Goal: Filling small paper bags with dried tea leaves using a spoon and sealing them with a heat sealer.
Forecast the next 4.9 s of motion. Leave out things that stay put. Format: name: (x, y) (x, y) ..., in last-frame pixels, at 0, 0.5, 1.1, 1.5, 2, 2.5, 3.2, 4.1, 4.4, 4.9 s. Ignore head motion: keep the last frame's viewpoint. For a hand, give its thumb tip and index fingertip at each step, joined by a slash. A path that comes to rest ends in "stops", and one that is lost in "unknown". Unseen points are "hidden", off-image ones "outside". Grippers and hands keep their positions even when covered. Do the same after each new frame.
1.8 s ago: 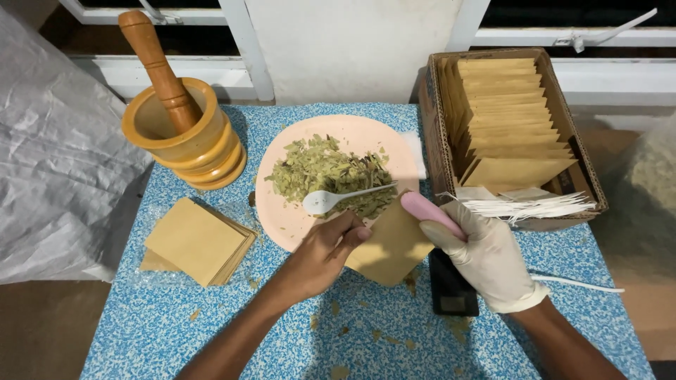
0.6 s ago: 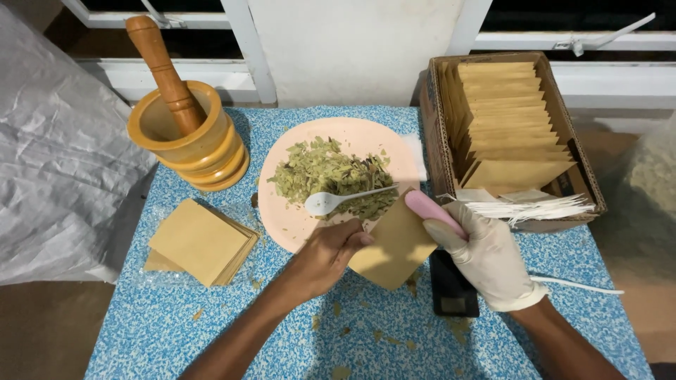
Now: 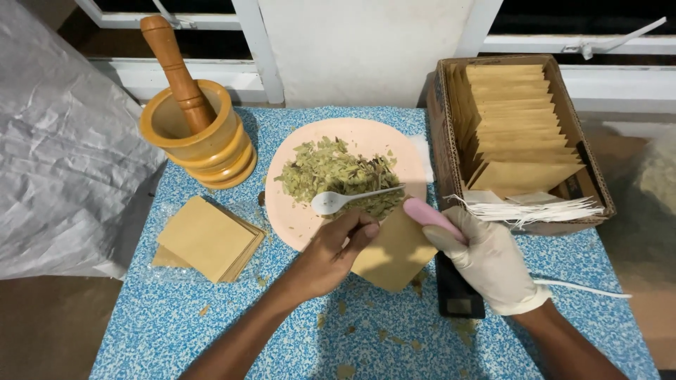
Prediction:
pink heat sealer: (444, 223) (439, 232) (429, 242) (427, 246) (429, 241) (433, 238) stops
brown paper envelope: (394, 250) (391, 256) (384, 269) (382, 268) (383, 265) (385, 259) (389, 259) stops
right hand: (416, 228)/(425, 233) (424, 238)/(420, 235) (413, 250)/(435, 262) (411, 256)/(437, 264) (412, 252)/(408, 246) (412, 246)/(399, 219) (419, 244)/(407, 220) (418, 245)/(417, 237) (418, 242)/(429, 246) (420, 242)/(417, 235)

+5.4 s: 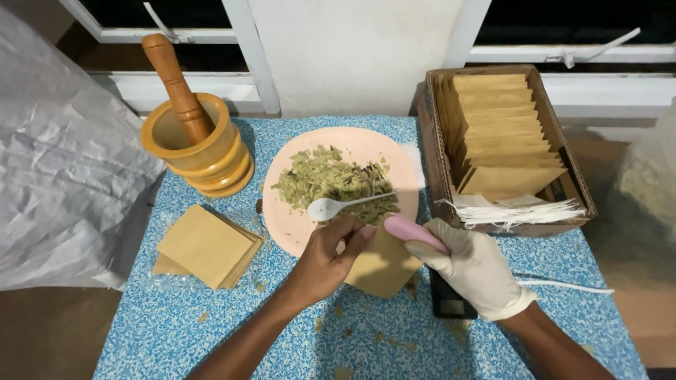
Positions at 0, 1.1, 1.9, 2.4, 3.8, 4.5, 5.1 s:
left hand: (370, 232)/(362, 249) (372, 239)/(375, 237) (378, 245)/(375, 236) (383, 267)/(376, 232) (371, 243)/(376, 241) stops
right hand: (414, 243)/(426, 253) (412, 243)/(404, 240) (407, 241)/(421, 245) (411, 241)/(425, 246) (412, 236)/(424, 240) (414, 236)/(425, 240) (405, 238)/(418, 242)

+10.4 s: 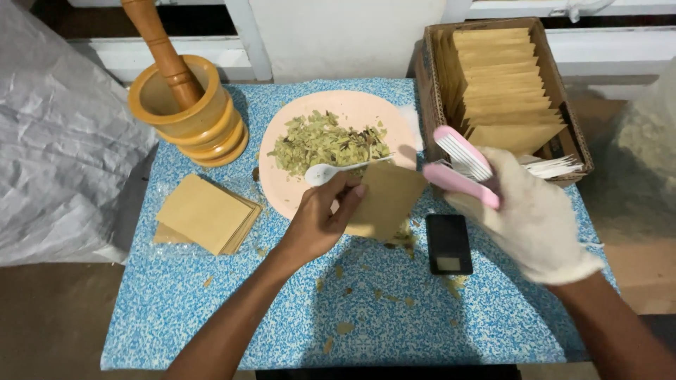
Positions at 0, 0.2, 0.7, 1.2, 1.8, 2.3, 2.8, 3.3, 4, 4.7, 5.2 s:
pink heat sealer: (477, 182) (511, 223) (524, 243) (586, 224) stops
brown paper envelope: (383, 201) (384, 200) (383, 199) (407, 188) (494, 94) (507, 52) (470, 48) (455, 60) (448, 74) hidden hidden
left hand: (359, 191)/(364, 196) (358, 191)/(364, 192) (357, 192)/(364, 194) (373, 185)/(381, 181) (437, 84)/(444, 81) (458, 99)/(469, 78) (453, 98)/(455, 79) (450, 104)/(451, 79) (450, 104)/(452, 81) (410, 179)/(409, 150) (402, 193)/(399, 171)
right hand: (457, 199)/(480, 162) (483, 246)/(509, 201) (495, 263)/(523, 206) (412, 206)/(405, 149) (485, 135)/(489, 124) (500, 82)/(509, 74) (466, 72)/(476, 75) (458, 68)/(460, 44) (460, 78)/(460, 54) (478, 153)/(477, 131) (484, 156)/(486, 140)

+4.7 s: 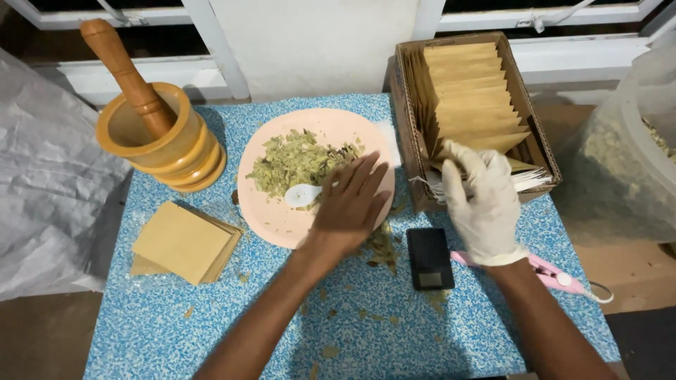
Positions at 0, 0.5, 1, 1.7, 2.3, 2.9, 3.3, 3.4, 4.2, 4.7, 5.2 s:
white empty tea bag: hidden hidden hidden hidden hidden (467, 167) (467, 169) (468, 168) (465, 184) (364, 216) (356, 221)
left hand: (387, 194)/(385, 165) (380, 208)/(377, 187) (420, 205)/(426, 185) (448, 173)/(440, 179) (443, 180)/(437, 179) (449, 170)/(441, 173) (451, 170)/(447, 169) (449, 169)/(444, 168) (456, 167)/(458, 161) (358, 206)/(356, 192) (354, 223)/(353, 215)
right hand: (451, 167)/(449, 146) (458, 170)/(458, 154) (467, 167)/(466, 154) (452, 171)/(453, 166) (458, 171)/(459, 166) (457, 170)/(449, 158) (473, 165)/(474, 144) (474, 165)/(483, 139) (482, 174)/(495, 162) (358, 213)/(364, 187) (391, 215)/(398, 201)

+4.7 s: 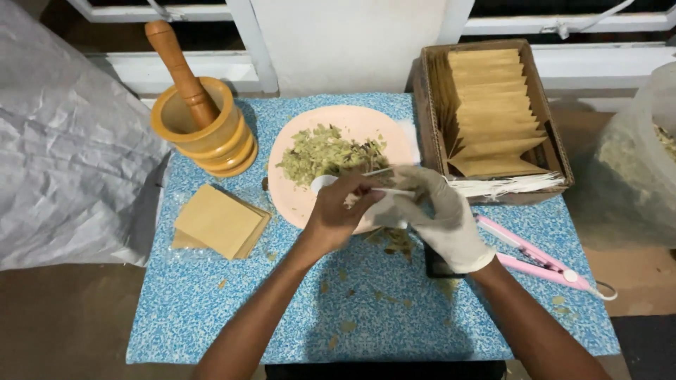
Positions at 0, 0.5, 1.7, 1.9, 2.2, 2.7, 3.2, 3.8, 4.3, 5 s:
white empty tea bag: (388, 206) (380, 210) (390, 212) (387, 214) (390, 216) (392, 219) (393, 219) (391, 222) (391, 220) (393, 215)
left hand: (382, 197)/(381, 184) (378, 212)/(377, 205) (386, 208)/(381, 200) (379, 204)/(376, 200) (386, 209)/(383, 205) (396, 220)/(389, 213) (392, 227)/(387, 223) (394, 223)/(386, 217) (398, 219)/(388, 213) (391, 215)/(383, 210)
right hand: (383, 203)/(390, 179) (412, 206)/(420, 194) (405, 204)/(403, 192) (398, 206)/(399, 199) (403, 206)/(403, 200) (402, 207)/(404, 199) (397, 207)/(399, 201) (392, 210)/(395, 207) (394, 208)/(397, 203) (401, 206)/(401, 201)

